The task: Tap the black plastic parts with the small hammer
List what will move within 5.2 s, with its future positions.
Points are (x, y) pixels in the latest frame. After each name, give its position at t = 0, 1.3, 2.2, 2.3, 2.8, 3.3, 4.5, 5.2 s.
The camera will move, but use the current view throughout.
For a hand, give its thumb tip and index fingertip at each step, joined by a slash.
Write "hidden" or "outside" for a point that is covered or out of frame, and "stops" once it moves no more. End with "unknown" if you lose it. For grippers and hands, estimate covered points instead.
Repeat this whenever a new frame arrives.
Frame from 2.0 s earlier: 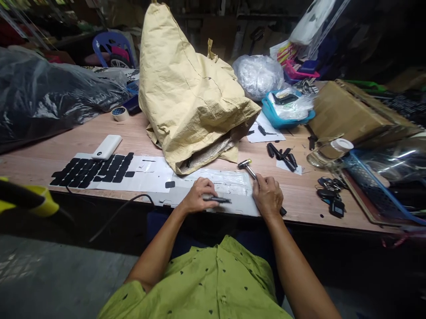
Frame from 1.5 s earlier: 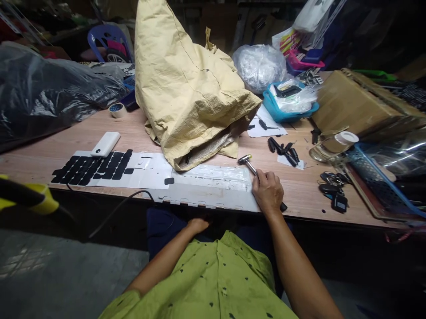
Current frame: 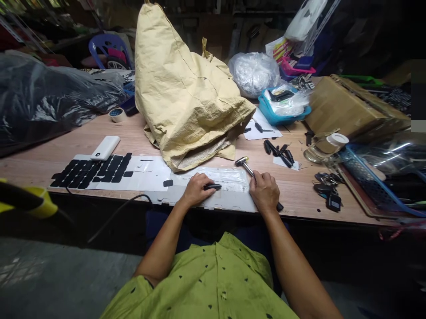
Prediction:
small hammer: (254, 175) (231, 194) (253, 173) stops
left hand: (212, 188)/(213, 184) (216, 190)/(215, 185) (215, 189)/(214, 191) (216, 191)/(215, 193) (219, 220)/(220, 219) (219, 233)/(220, 232) (200, 140)/(199, 134) (197, 156)/(199, 158)
right hand: (253, 178)/(251, 173) (232, 204)/(226, 190) (254, 176)/(251, 169) stops

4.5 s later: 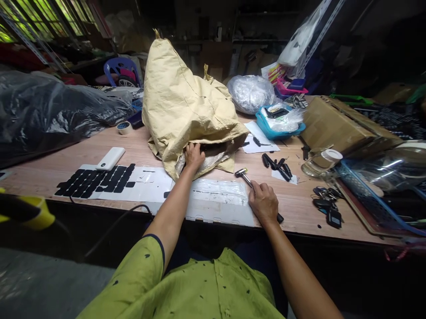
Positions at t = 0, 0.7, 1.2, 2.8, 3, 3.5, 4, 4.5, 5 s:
black plastic part: hidden (202, 164) (213, 192) (217, 194) (218, 194) (240, 257) hidden hidden hidden
black plastic part: hidden hidden hidden hidden hidden hidden hidden (190, 168) (202, 184)
left hand: (202, 153)/(201, 147) (199, 167)/(200, 170) (212, 197)/(213, 190) (217, 197)/(218, 194) (217, 195)/(217, 194) (232, 257)/(237, 251) unknown

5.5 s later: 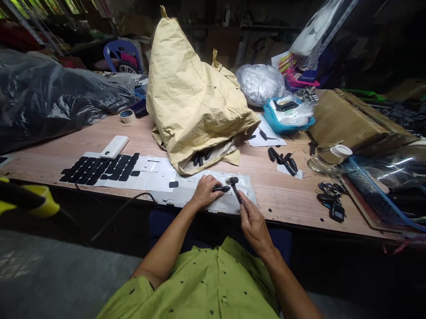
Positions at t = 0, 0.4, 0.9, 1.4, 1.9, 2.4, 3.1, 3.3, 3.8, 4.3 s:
small hammer: (239, 197) (238, 198) (239, 199) (254, 181) (254, 182) (254, 182) (254, 181) (253, 182) (254, 182) (233, 197)
black plastic part: (221, 189) (222, 187) (222, 188) (223, 188) (241, 241) hidden hidden hidden hidden hidden
black plastic part: hidden hidden hidden hidden hidden hidden (198, 157) (202, 162) (219, 187) (218, 188)
left hand: (222, 192)/(223, 187) (224, 190)/(225, 187) (223, 191)/(225, 187) (223, 189)/(223, 188) (236, 244)/(239, 236) (220, 238)/(221, 236) (196, 160)/(195, 159) (202, 166)/(202, 163) (218, 192)/(216, 188) (219, 192)/(218, 188)
right hand: (241, 205)/(237, 189) (240, 208)/(234, 191) (241, 209)/(235, 193) (256, 185)/(253, 178) (256, 187)/(253, 178) (255, 186)/(252, 178) (254, 185)/(252, 178) (254, 186)/(251, 178) (253, 187)/(250, 177) (234, 204)/(228, 192)

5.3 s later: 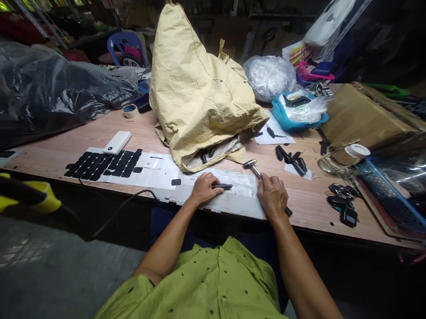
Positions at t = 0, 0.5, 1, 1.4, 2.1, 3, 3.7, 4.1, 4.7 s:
small hammer: (260, 177) (260, 177) (260, 178) (260, 177) (260, 178) (231, 197) (254, 182) (259, 178) (259, 178)
black plastic part: (222, 186) (234, 245) hidden hidden hidden hidden hidden hidden hidden
black plastic part: hidden hidden hidden (204, 155) (219, 184) (218, 184) (221, 185) (224, 191) hidden
left hand: (222, 189)/(219, 187) (231, 246)/(229, 241) (225, 250)/(227, 248) (209, 158)/(206, 161) (218, 187)/(218, 184) (222, 187)/(219, 185) (221, 188)/(220, 184) (225, 197)/(223, 194) (216, 235)/(221, 227)
right hand: (261, 180)/(259, 174) (261, 180)/(259, 174) (260, 180)/(258, 175) (260, 180)/(258, 175) (260, 180)/(258, 174) (233, 203)/(225, 190) (255, 185)/(251, 178) (260, 181)/(257, 174) (260, 181)/(257, 174)

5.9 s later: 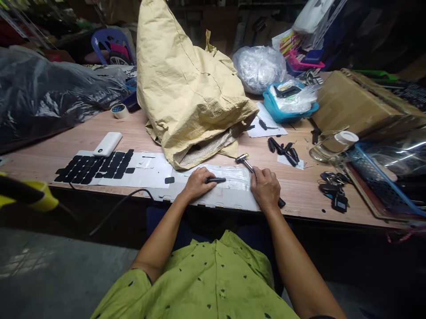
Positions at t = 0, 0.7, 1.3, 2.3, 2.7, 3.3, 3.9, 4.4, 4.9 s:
small hammer: (254, 172) (228, 190) (229, 192) (256, 170) (256, 170) (256, 171) (254, 171) (255, 170) (241, 185)
black plastic part: (216, 180) (215, 179) (215, 179) (238, 239) hidden hidden hidden hidden hidden
left hand: (213, 183)/(214, 179) (216, 182)/(216, 180) (216, 182)/(217, 179) (230, 237)/(232, 231) (213, 226)/(217, 217) (202, 152)/(206, 151) (220, 177)/(222, 176) (215, 182)/(215, 177) (215, 182)/(216, 178)
right hand: (253, 174)/(251, 168) (229, 195)/(222, 181) (233, 197)/(224, 183) (257, 173)/(255, 166) (257, 173)/(254, 166) (256, 173)/(254, 166) (255, 173)/(253, 166) (256, 172)/(253, 165) (242, 189)/(237, 179)

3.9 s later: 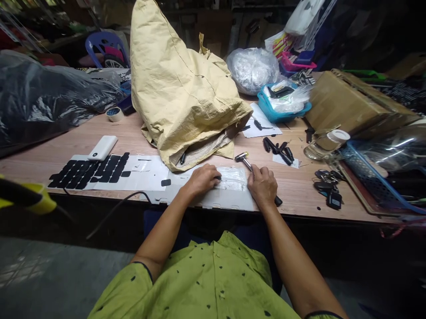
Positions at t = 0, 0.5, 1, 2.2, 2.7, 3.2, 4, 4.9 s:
small hammer: (252, 171) (252, 170) (238, 185) (250, 170) (249, 171) (249, 172) (248, 173) (253, 170)
black plastic part: (217, 178) (212, 179) (214, 180) (214, 181) (229, 224) hidden hidden hidden
black plastic part: (182, 159) (182, 159) (182, 159) (182, 159) (182, 159) (182, 159) (187, 155) (214, 180)
left hand: (217, 178)/(220, 177) (212, 184)/(213, 178) (212, 183)/(214, 180) (213, 182)/(214, 180) (228, 229)/(231, 223) (219, 231)/(219, 227) (187, 159)/(186, 157) (215, 184)/(215, 179)
right hand: (252, 173)/(250, 166) (253, 172)/(250, 166) (239, 189)/(234, 180) (250, 173)/(247, 167) (249, 174)/(247, 167) (249, 174)/(246, 167) (248, 174)/(245, 167) (253, 175)/(251, 166)

